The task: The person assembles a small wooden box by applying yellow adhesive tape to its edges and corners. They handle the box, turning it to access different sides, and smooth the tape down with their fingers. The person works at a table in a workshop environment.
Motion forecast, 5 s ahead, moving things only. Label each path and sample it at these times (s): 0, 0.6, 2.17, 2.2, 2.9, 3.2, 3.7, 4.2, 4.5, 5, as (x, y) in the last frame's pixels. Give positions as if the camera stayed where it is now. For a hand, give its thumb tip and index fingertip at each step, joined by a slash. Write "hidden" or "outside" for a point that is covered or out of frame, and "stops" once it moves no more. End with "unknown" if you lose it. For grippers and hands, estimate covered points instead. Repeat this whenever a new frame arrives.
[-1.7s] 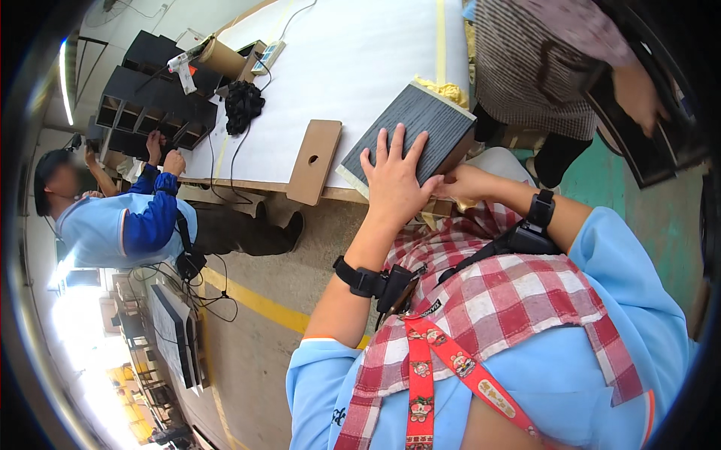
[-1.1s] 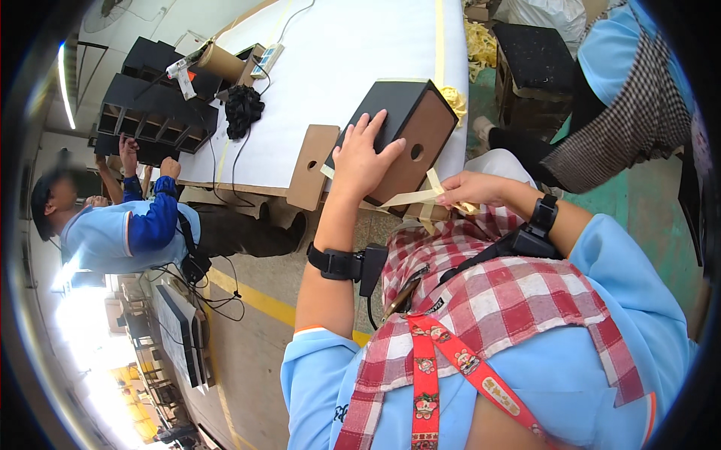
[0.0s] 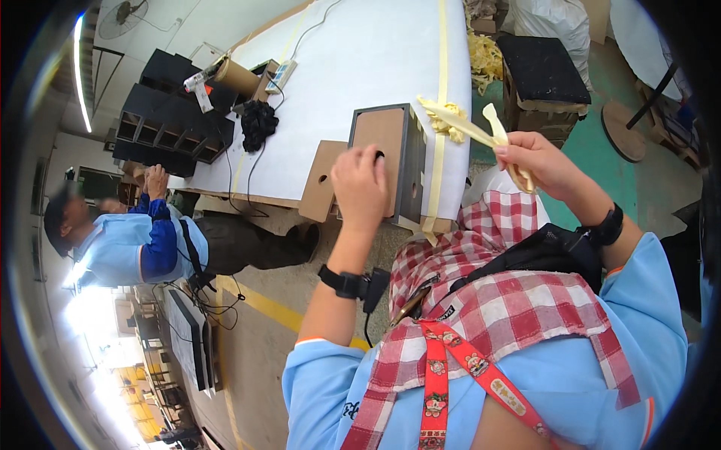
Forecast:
dark wood-grain box: (389, 163) (389, 163) (389, 163) (389, 163) (399, 169) (406, 185) (412, 181) (419, 179) stops
brown panel with round hole: (379, 160) (305, 134) (324, 175) stops
crumpled wad of yellow tape: (497, 137) (465, 172) (437, 190) (438, 192) (482, 151) (460, 150) (437, 150) (415, 176) (420, 174) (423, 174)
left hand: (387, 162)/(372, 144) (318, 151)/(297, 129) (437, 201)/(435, 160) (438, 204)/(432, 156) (366, 185)/(374, 178) (370, 193)/(378, 189) (377, 166)/(375, 168) (379, 163)/(379, 170) (380, 158)/(382, 167) (385, 156)/(384, 165)
right hand: (497, 152)/(499, 165) (460, 182)/(466, 195) (445, 200)/(435, 197) (446, 201)/(440, 202) (481, 145)/(469, 142) (469, 155)/(467, 151) (449, 151)/(443, 144) (422, 175)/(422, 170) (427, 173)/(426, 167) (431, 172)/(428, 166)

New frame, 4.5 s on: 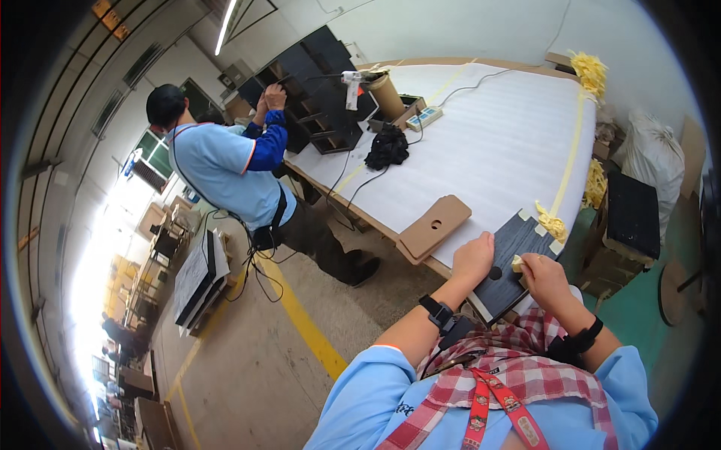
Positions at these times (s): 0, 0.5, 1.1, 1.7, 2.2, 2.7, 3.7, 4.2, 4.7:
crumpled wad of yellow tape: (518, 264) (519, 265) (531, 272) (525, 262) (538, 343) (527, 252) (517, 257) (524, 250) (563, 266)
left hand: (491, 235)/(486, 243) (494, 235)/(488, 242) (501, 229)/(494, 238) (490, 231)/(481, 243) (494, 232)/(486, 245) (494, 227)/(492, 226) (466, 232)/(467, 225) (481, 244)/(473, 241) (474, 319)/(465, 317)
right hand: (524, 266)/(525, 261) (525, 266)/(525, 260) (539, 276)/(538, 274) (535, 268)/(529, 265) (548, 335)/(544, 333) (520, 243)/(520, 242) (516, 248)/(510, 252) (518, 251)/(518, 246) (560, 246)/(558, 252)

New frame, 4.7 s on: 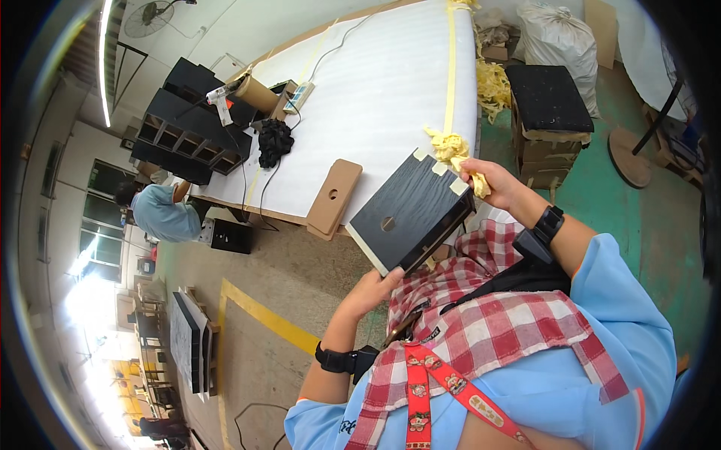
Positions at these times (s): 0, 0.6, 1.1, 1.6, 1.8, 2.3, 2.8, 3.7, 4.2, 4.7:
dark wood-grain box: (410, 214) (397, 189) stops
crumpled wad of yellow tape: (475, 180) (466, 218) (456, 225) (454, 216) (459, 230) (462, 212) (466, 200) (441, 203) (441, 206) (425, 202)
left hand: (400, 270)/(399, 270) (340, 202)/(339, 185) (424, 223)/(427, 211) (421, 219)/(421, 214) (429, 222)/(427, 217) (402, 213)/(397, 203) (397, 202)/(402, 198) (401, 188)/(386, 171) stops
right hand: (464, 161)/(464, 169) (457, 210)/(448, 211) (443, 209)/(434, 221) (452, 189)/(450, 192) (448, 196)/(433, 199) (451, 200)/(447, 203) (459, 192)/(452, 187) (447, 212)/(446, 211) (449, 214)/(447, 212) (434, 212)/(432, 211)

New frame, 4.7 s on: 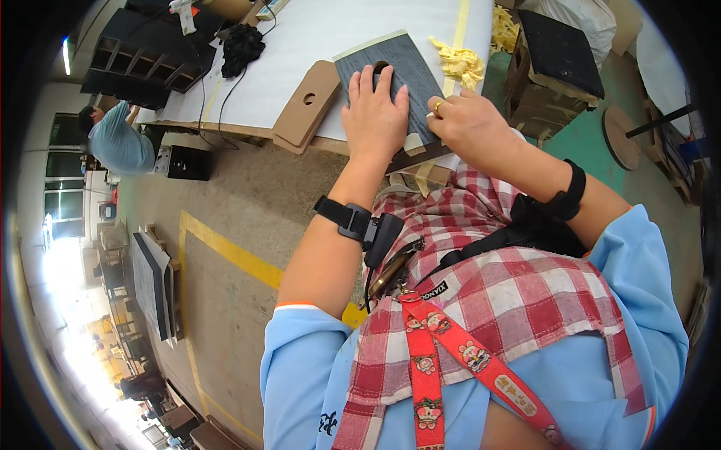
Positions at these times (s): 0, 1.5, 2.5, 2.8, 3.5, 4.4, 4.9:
crumpled wad of yellow tape: (434, 115) (453, 131) (450, 140) (486, 184) (486, 146) (469, 107) (442, 111)
left hand: (403, 90)/(386, 70) (406, 91)/(389, 70) (401, 92)/(385, 72) (406, 93)/(389, 73) (455, 127)/(457, 117) (406, 93)/(377, 62) (421, 83)/(405, 61)
right hand: (445, 129)/(442, 128) (467, 141)/(461, 136) (468, 150)/(464, 147) (500, 186)/(498, 180) (475, 124)/(464, 134) (471, 109)/(472, 108) (445, 113)/(445, 108)

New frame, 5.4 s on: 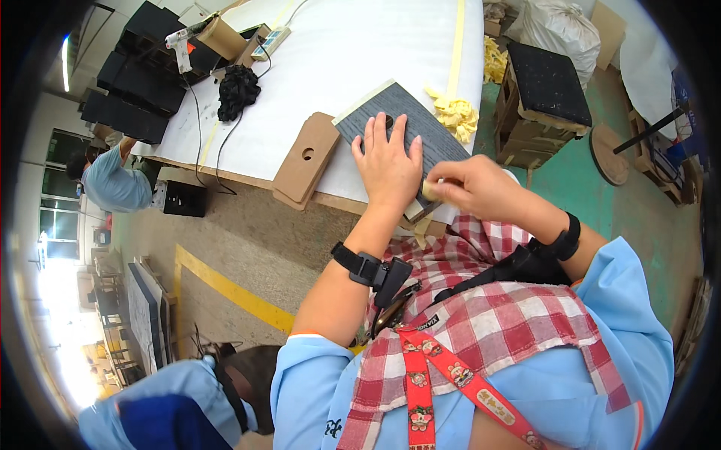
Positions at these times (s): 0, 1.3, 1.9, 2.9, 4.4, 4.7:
crumpled wad of yellow tape: (430, 189) (480, 172) (435, 202) (429, 180) (435, 187) (439, 201)
left hand: (416, 139)/(400, 118) (423, 168)/(424, 150) (444, 181)/(441, 165) (410, 144)/(406, 129) (419, 139)/(413, 123) (409, 144)/(404, 129)
right hand: (440, 189)/(439, 191) (476, 153)/(465, 157) (456, 183)/(436, 162) (433, 180)/(434, 176) (450, 197)/(452, 195) (452, 205)/(449, 196)

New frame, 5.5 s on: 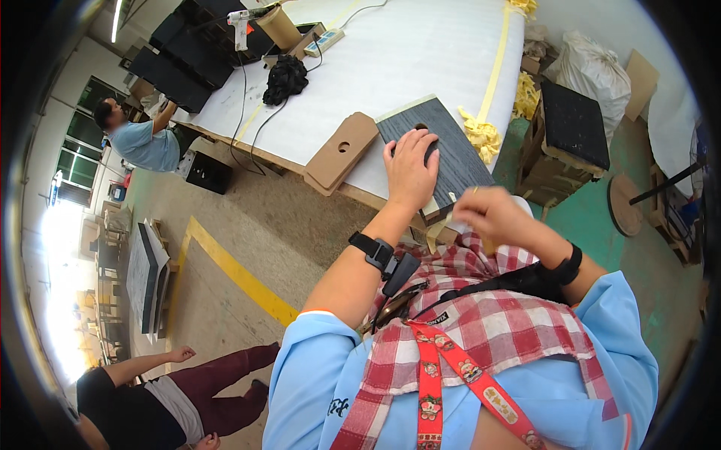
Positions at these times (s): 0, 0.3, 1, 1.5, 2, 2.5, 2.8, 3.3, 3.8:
crumpled wad of yellow tape: (462, 219) (450, 179) (495, 209) (488, 206) (481, 210) (459, 179) (453, 202) (466, 199) hidden
left hand: (436, 154)/(434, 139) (436, 153)/(433, 139) (435, 155)/(435, 143) (455, 177)/(456, 164) (461, 181)/(459, 168) (429, 161)/(425, 144) (438, 164)/(435, 146) (426, 162)/(428, 146) (419, 157)/(416, 139)
right hand: (457, 223)/(458, 216) (456, 194)/(454, 187) (473, 182)/(470, 185) (477, 173)/(468, 177) (463, 185)/(458, 180) (462, 182)/(463, 178) (463, 208)/(462, 207) (461, 206)/(458, 195) (431, 195)/(433, 192)

